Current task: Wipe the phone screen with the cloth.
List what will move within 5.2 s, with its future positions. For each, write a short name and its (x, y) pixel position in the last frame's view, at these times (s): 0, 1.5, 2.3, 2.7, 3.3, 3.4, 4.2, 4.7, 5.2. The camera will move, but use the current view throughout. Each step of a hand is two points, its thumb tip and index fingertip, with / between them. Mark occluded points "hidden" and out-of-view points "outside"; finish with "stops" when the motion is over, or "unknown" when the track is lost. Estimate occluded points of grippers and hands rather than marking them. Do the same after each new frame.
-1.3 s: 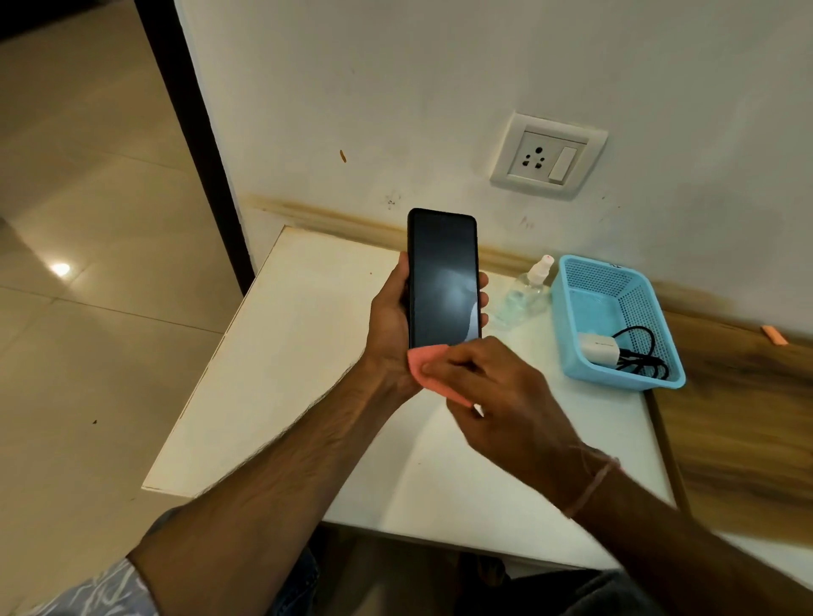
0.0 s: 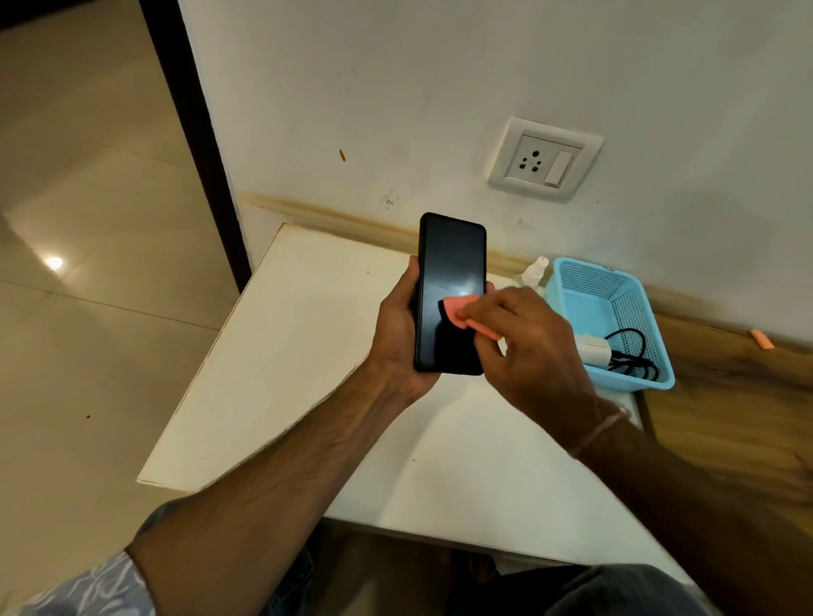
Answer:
pink cleaning cloth: (469, 314) (448, 359) (447, 368) (459, 232) (455, 301) (463, 242) (444, 223) (431, 343) (425, 311)
left hand: (421, 264)/(475, 277) (423, 266)/(474, 285) (424, 266)/(477, 287) (424, 268)/(464, 265) (425, 270)/(471, 281) (428, 276)/(471, 279) (422, 277)/(465, 278) (419, 260)/(470, 275) (415, 267)/(452, 260)
right hand: (480, 328)/(469, 312) (454, 393)/(447, 353) (436, 407)/(439, 361) (439, 267)/(454, 218) (442, 322)/(448, 278) (451, 257)/(456, 235) (459, 224)/(458, 221) (437, 342)/(432, 329) (421, 318)/(419, 299)

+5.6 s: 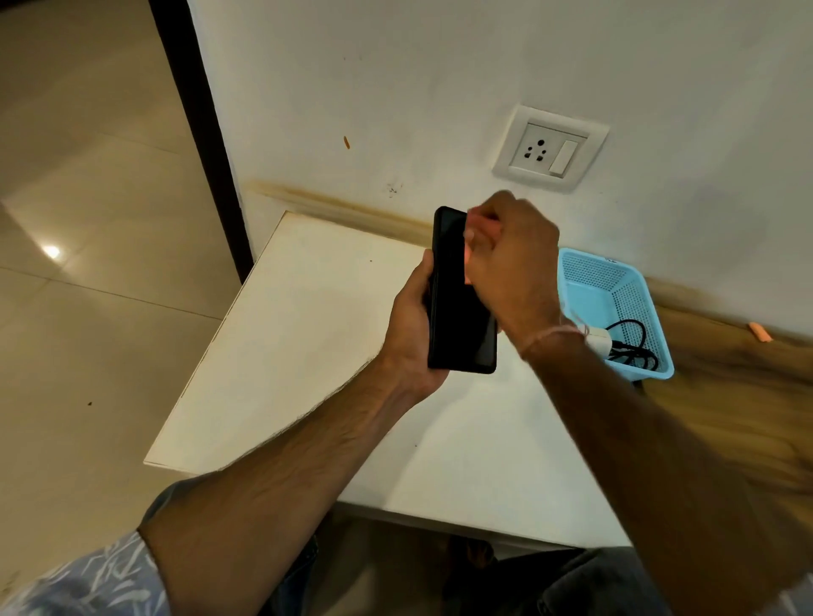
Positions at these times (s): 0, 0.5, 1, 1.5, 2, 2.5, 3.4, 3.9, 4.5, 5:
pink cleaning cloth: (480, 236) (464, 315) (445, 315) (448, 330) (448, 246) (481, 260) (459, 336) (473, 231) (464, 251) (501, 231)
right hand: (478, 227)/(477, 216) (465, 318)/(452, 291) (437, 329)/(445, 294) (441, 339)/(457, 311) (441, 246)/(453, 221) (483, 261)/(487, 245) (435, 369)/(432, 315) (439, 271)/(449, 218) (445, 274)/(453, 220) (473, 248)/(482, 200)

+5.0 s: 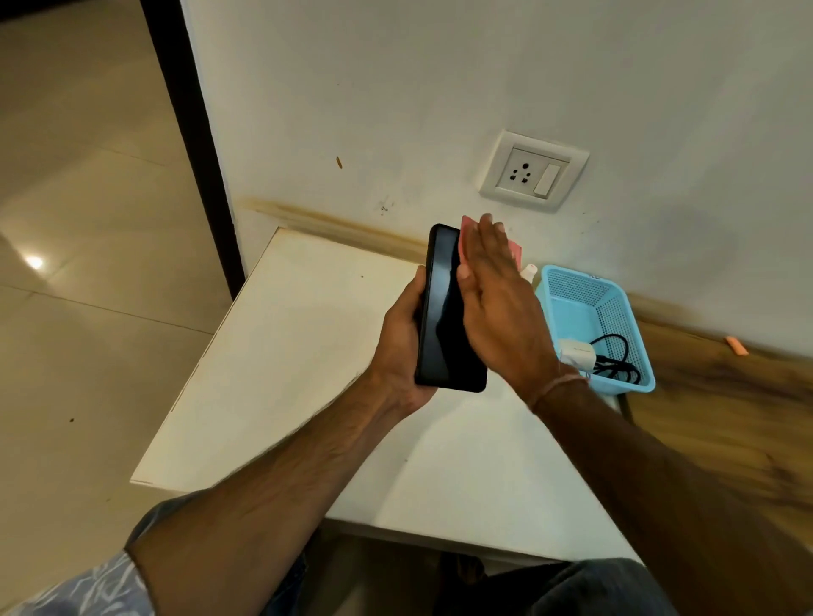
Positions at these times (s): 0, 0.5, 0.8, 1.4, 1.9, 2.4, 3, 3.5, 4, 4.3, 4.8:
black smartphone: (453, 309) (453, 305) (449, 315) (446, 313) (463, 324) (439, 302) (434, 297) (445, 300) (423, 284) (434, 290) (437, 291)
pink cleaning cloth: (488, 251) (466, 329) (464, 265) (476, 269) (476, 255) (463, 322) (465, 319) (475, 319) (465, 358) (476, 344) (519, 298)
left hand: (426, 276)/(468, 278) (425, 276)/(475, 288) (415, 282)/(457, 276) (416, 277)/(459, 281) (430, 288)/(469, 287) (412, 271)/(459, 283) (406, 263)/(457, 277) (412, 267)/(464, 279) (392, 257)/(451, 261) (399, 263)/(454, 274) (406, 262)/(461, 270)
right hand: (461, 267)/(469, 221) (434, 343)/(446, 288) (414, 290)/(444, 238) (434, 280)/(470, 235) (431, 269)/(456, 225) (433, 346)/(444, 289) (485, 337)/(474, 319) (479, 343)/(473, 329) (480, 373)/(472, 364) (485, 336)/(498, 325) (527, 303)/(531, 299)

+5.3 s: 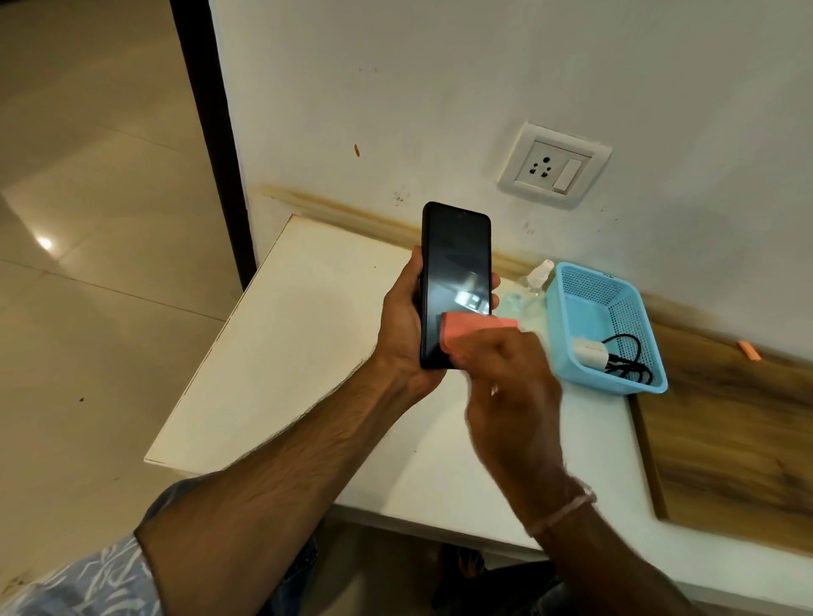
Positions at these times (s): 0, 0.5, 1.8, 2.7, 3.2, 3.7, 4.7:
pink cleaning cloth: (474, 331) (492, 313) (479, 323) (501, 302) (462, 333) (449, 350) (488, 313)
right hand: (458, 380)/(455, 353) (488, 349)/(480, 332) (488, 343)/(480, 331) (508, 324)/(493, 314) (487, 340)/(474, 329) (455, 369)/(450, 355) (493, 334)/(481, 327)

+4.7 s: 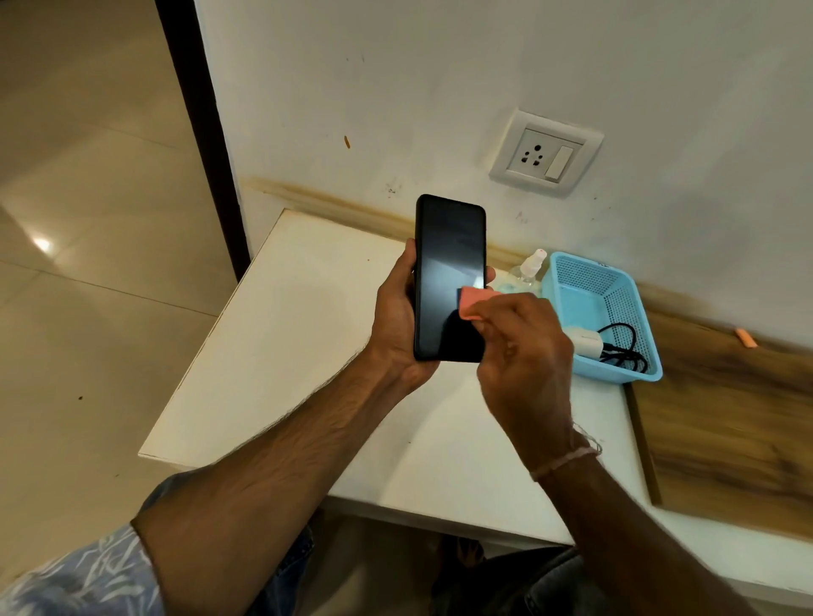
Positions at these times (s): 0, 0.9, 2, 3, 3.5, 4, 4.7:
pink cleaning cloth: (478, 302) (476, 271) (473, 234) (474, 244) (448, 251) (476, 229) (479, 228)
right hand: (482, 322)/(471, 316) (470, 302)/(452, 296) (480, 258)/(465, 247) (481, 265)/(471, 255) (454, 282)/(444, 265) (484, 249)/(473, 238) (479, 258)/(471, 245)

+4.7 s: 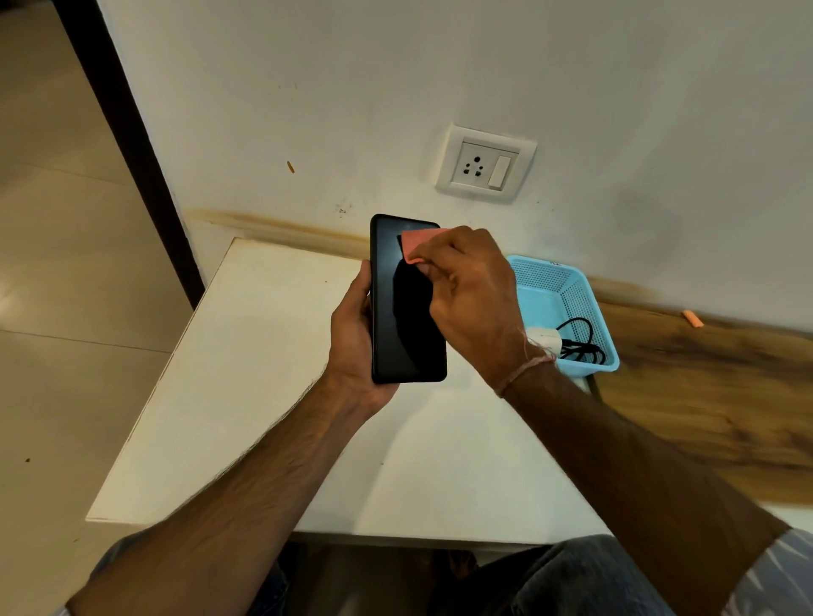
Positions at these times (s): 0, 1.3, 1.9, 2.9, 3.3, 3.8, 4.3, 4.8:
black smartphone: (408, 298) (432, 315) (429, 314) (420, 314) (415, 310) (414, 310) (416, 309) (409, 307)
pink cleaning cloth: (423, 244) (437, 265) (445, 252) (413, 246) (399, 239) (405, 230) (418, 214) (395, 229)
left hand: (371, 271)/(414, 276) (401, 282)/(442, 286) (402, 283)/(440, 285) (396, 280)/(434, 286) (390, 278)/(426, 281) (384, 279)/(423, 283) stops
right hand: (426, 274)/(417, 262) (439, 297)/(434, 279) (446, 280)/(439, 264) (416, 277)/(406, 261) (403, 283)/(394, 268) (403, 264)/(396, 254) (414, 243)/(407, 234) (406, 255)/(396, 245)

